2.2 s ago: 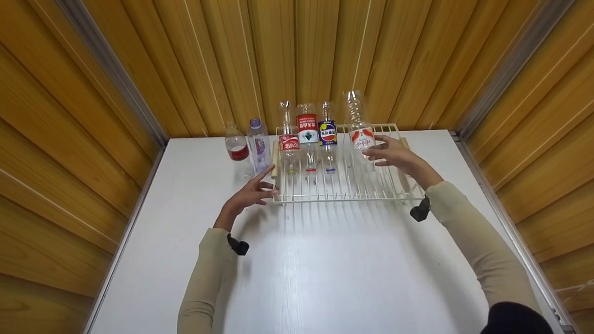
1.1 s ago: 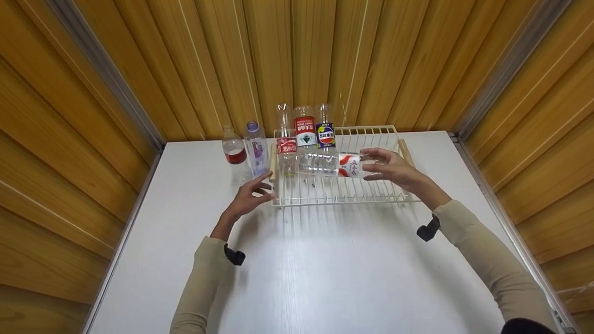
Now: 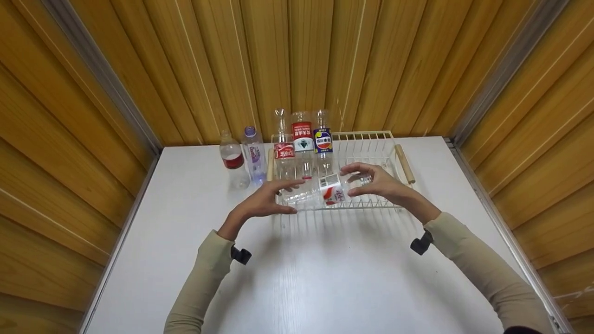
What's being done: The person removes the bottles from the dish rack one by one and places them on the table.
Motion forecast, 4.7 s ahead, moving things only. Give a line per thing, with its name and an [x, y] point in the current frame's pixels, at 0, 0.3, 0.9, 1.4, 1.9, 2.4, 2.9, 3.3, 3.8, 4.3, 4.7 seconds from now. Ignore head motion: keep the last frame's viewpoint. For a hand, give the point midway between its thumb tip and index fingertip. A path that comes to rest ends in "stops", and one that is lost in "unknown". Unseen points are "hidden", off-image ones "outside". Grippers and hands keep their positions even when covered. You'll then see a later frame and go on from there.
clear bottle with white and red-orange label: [321, 190] [319, 191] [283, 176] [239, 171] [214, 173] [212, 179] [212, 172] stops
left hand: [307, 200] [302, 201] [267, 195] [243, 193] [226, 192] [221, 196] [219, 188] [220, 187] [211, 193] [239, 204] [264, 198]
right hand: [350, 185] [354, 183] [398, 166] [415, 168] [414, 175] stops

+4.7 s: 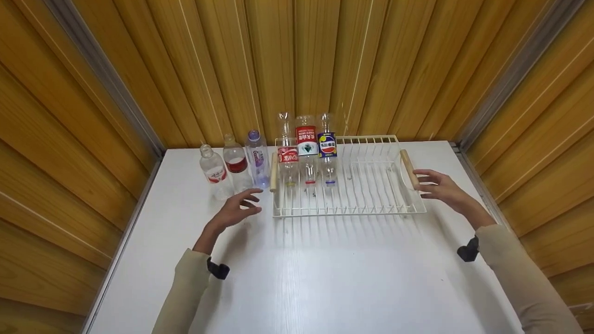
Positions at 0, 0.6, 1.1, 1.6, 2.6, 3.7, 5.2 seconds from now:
Pepsi bottle with blue and yellow label: [328, 149] [328, 149] [328, 149] [328, 149] [328, 149] [327, 149] [346, 144]
left hand: [267, 203] [285, 200] stops
right hand: [419, 182] [420, 183] [426, 178] [405, 165] [358, 166] [337, 163] [352, 161]

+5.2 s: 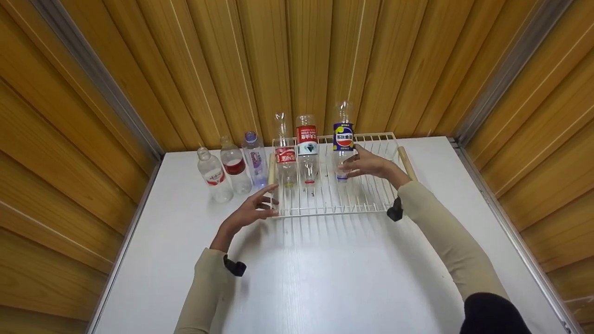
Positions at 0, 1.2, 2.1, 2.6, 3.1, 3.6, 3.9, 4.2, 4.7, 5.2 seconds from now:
Pepsi bottle with blue and yellow label: [343, 143] [342, 146] [325, 176] [329, 178] [325, 185] [322, 194] [321, 195] [318, 194] [292, 182] [256, 177]
left hand: [282, 201] [283, 201] [283, 201] [277, 196] [285, 192] [301, 204] [301, 205] [299, 204] [277, 201] [251, 200]
right hand: [349, 159] [356, 164] [354, 175] [359, 176] [355, 181] [352, 189] [351, 189] [352, 187] [383, 176] [414, 167]

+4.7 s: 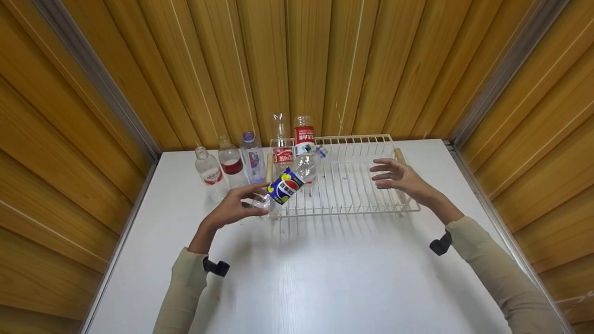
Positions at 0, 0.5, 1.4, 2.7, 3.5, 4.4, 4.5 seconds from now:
Pepsi bottle with blue and yellow label: [290, 182] [254, 176] [198, 188] [192, 197] [190, 186] [192, 181] [192, 181]
left hand: [274, 201] [249, 200] [212, 207] [203, 214] [201, 204] stops
right hand: [380, 177] [410, 168] [416, 174] [414, 180] stops

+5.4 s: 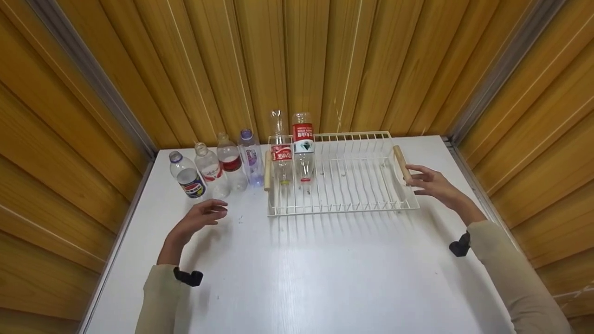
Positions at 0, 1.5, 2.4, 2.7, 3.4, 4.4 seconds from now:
water bottle with red and white mountain label: [304, 148] [304, 148] [304, 148] [304, 148] [301, 148] [317, 142]
left hand: [232, 211] [276, 198] stops
right hand: [412, 177] [413, 174] [344, 157] [327, 157] [309, 161] [324, 157]

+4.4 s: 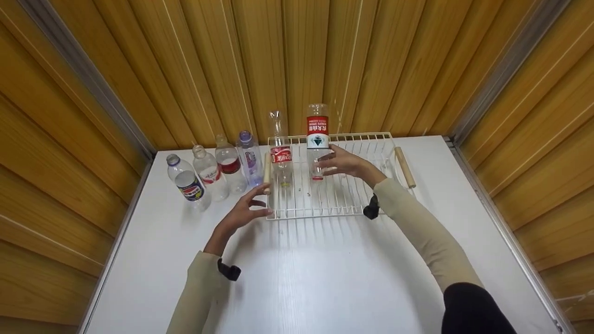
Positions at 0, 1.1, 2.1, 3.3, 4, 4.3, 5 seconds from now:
water bottle with red and white mountain label: [317, 143] [345, 155] [324, 176] [327, 189] [322, 202] [320, 204] [295, 193]
left hand: [276, 200] [276, 200] [276, 200] [270, 188] [302, 209] [302, 210] [279, 204]
right hand: [324, 159] [355, 172] [349, 179] [354, 184] [350, 196] [348, 196] [377, 186]

